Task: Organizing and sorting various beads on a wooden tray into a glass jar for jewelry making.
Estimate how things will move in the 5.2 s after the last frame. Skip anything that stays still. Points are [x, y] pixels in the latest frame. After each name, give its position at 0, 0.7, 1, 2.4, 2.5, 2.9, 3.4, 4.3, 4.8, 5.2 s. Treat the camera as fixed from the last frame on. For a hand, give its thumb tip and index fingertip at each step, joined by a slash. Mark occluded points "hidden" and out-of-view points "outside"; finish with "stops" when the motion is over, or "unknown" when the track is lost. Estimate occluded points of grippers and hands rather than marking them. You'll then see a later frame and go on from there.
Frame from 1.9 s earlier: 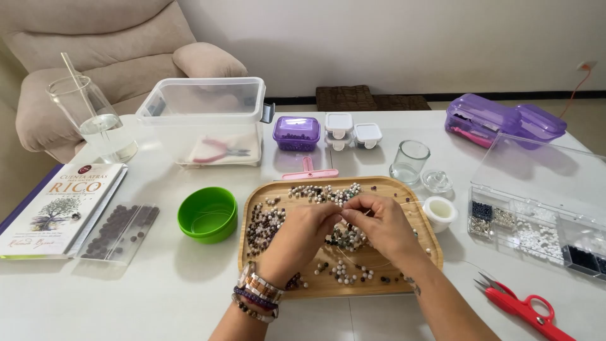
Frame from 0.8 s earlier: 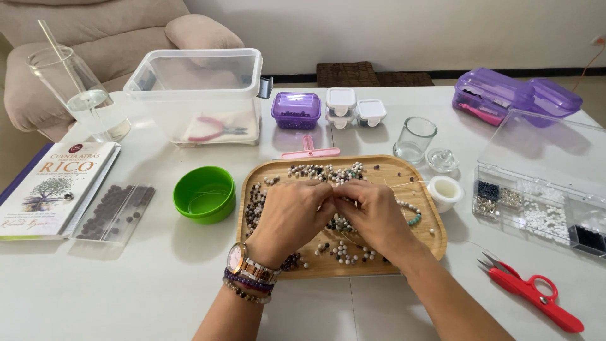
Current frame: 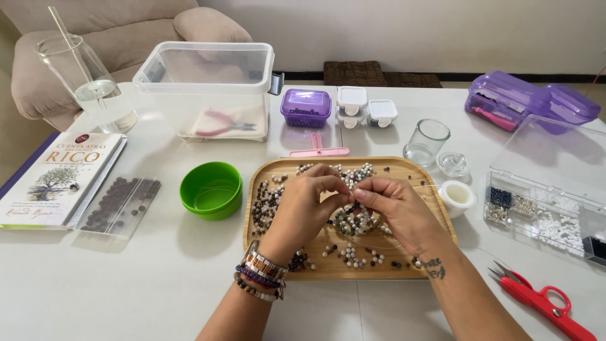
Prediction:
left hand: [349, 199]/[349, 194] [343, 187]/[344, 189] [342, 194]/[342, 188] [342, 181]/[345, 182] [348, 196]/[351, 197] [348, 191]/[351, 198] [341, 191]/[349, 200] [306, 160]/[313, 171] [342, 176]/[348, 186] [350, 180]/[350, 189]
right hand: [354, 190]/[347, 193] [343, 207]/[347, 196] [351, 198]/[351, 191] [360, 192]/[355, 194] [359, 194]/[354, 195] [354, 197]/[350, 192] [350, 206]/[352, 197] [356, 194]/[358, 189] [348, 201]/[352, 186] [353, 193]/[352, 189]

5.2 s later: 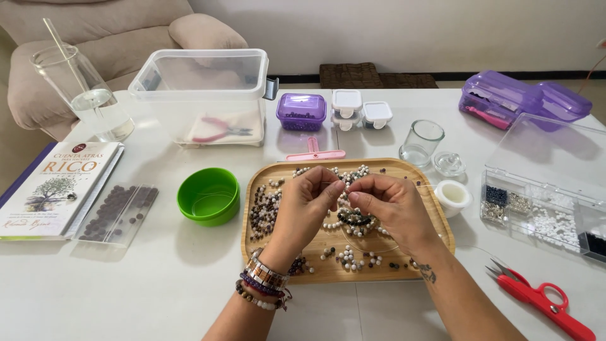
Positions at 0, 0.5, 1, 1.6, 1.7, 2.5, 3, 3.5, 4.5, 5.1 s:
left hand: [344, 182]/[344, 190] [352, 192]/[351, 193] [346, 194]/[348, 193] [343, 186]/[344, 188] [341, 185]/[345, 176] [357, 197]/[359, 202] [369, 203]/[359, 189] [359, 185]/[365, 182] [344, 185]/[346, 188] [346, 188]/[350, 193]
right hand: [347, 195]/[346, 191] [353, 185]/[354, 184] [353, 186]/[354, 185] [348, 209]/[346, 205] [349, 207]/[345, 203] [362, 193]/[361, 190] [365, 190]/[366, 183] [360, 182]/[363, 180] [356, 189]/[362, 176] [350, 203]/[359, 192]

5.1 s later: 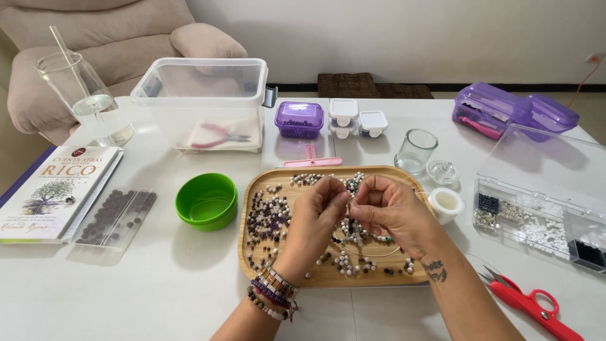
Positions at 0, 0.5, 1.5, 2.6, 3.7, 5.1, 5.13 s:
right hand: [349, 211]/[357, 200] [344, 206]/[346, 202] [353, 201]/[356, 195] [351, 202]/[348, 192] [344, 203]/[345, 197] [346, 199]/[345, 194] [348, 197]/[346, 193]

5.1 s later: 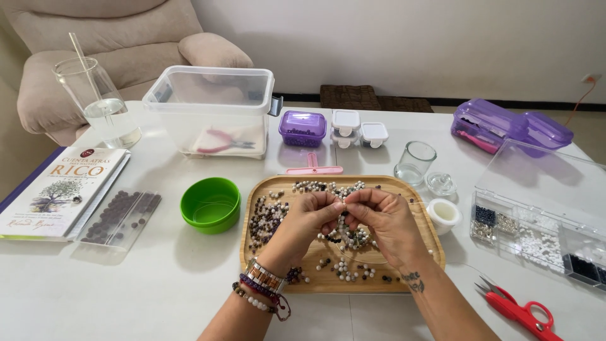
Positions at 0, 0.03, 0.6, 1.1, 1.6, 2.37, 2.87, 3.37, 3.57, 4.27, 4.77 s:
beaded necklace: [347, 229] [347, 229] [344, 226] [348, 227] [358, 232] [368, 192] [408, 124] [444, 120] [419, 208] [364, 293] [387, 280]
left hand: [344, 206]/[345, 213] [343, 206]/[345, 213] [331, 202]/[332, 208] [325, 199]/[325, 204] [346, 204]/[345, 210] [357, 205]/[364, 204] [385, 159]/[393, 161] [368, 153]/[366, 165] [322, 205]/[317, 216] [261, 303]/[256, 299] [231, 307]/[229, 298]
right hand: [347, 206]/[346, 201] [349, 204]/[347, 200] [356, 199]/[353, 195] [359, 212]/[357, 206] [338, 230]/[336, 223] [392, 158]/[376, 163] unknown

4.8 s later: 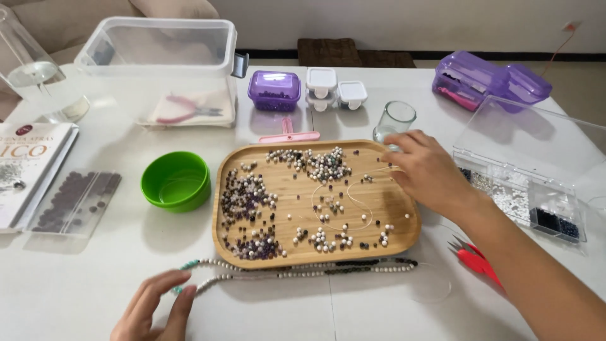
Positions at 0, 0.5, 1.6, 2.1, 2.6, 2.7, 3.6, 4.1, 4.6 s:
white thread spool: hidden hidden [442, 173] [387, 207] [391, 195] [391, 195] [404, 130] [364, 132] [387, 89]
left hand: [192, 287]/[189, 277] [331, 207]/[333, 189] [416, 151]/[420, 154] [382, 127]/[384, 134] [367, 135]/[368, 137] [365, 141]/[366, 145] [390, 162]/[399, 97] [362, 137]/[372, 127] [351, 103]/[360, 115]
right hand: [396, 177]/[388, 162] [392, 171]/[391, 161] [448, 190]/[429, 151] [383, 181]/[400, 125] [407, 336]/[404, 302] outside [424, 143]/[435, 113] [382, 140]/[368, 98] [395, 108]/[404, 72]

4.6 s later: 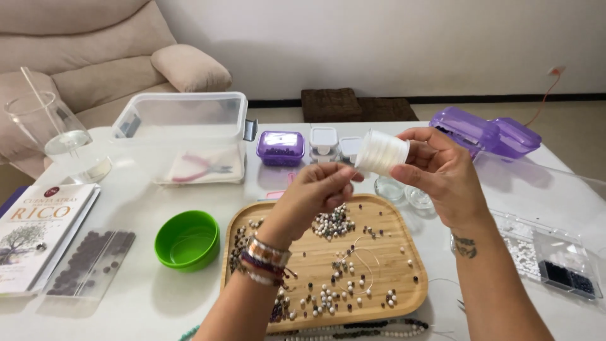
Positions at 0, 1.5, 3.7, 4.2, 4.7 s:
white thread spool: [383, 154] [370, 207] [431, 244] stops
left hand: [350, 170]/[358, 179] [361, 178]/[355, 189] unknown
right hand: [391, 174]/[397, 141] [392, 227]/[380, 185] [404, 330]/[398, 306] [337, 278]/[324, 278] [328, 258]/[333, 263]

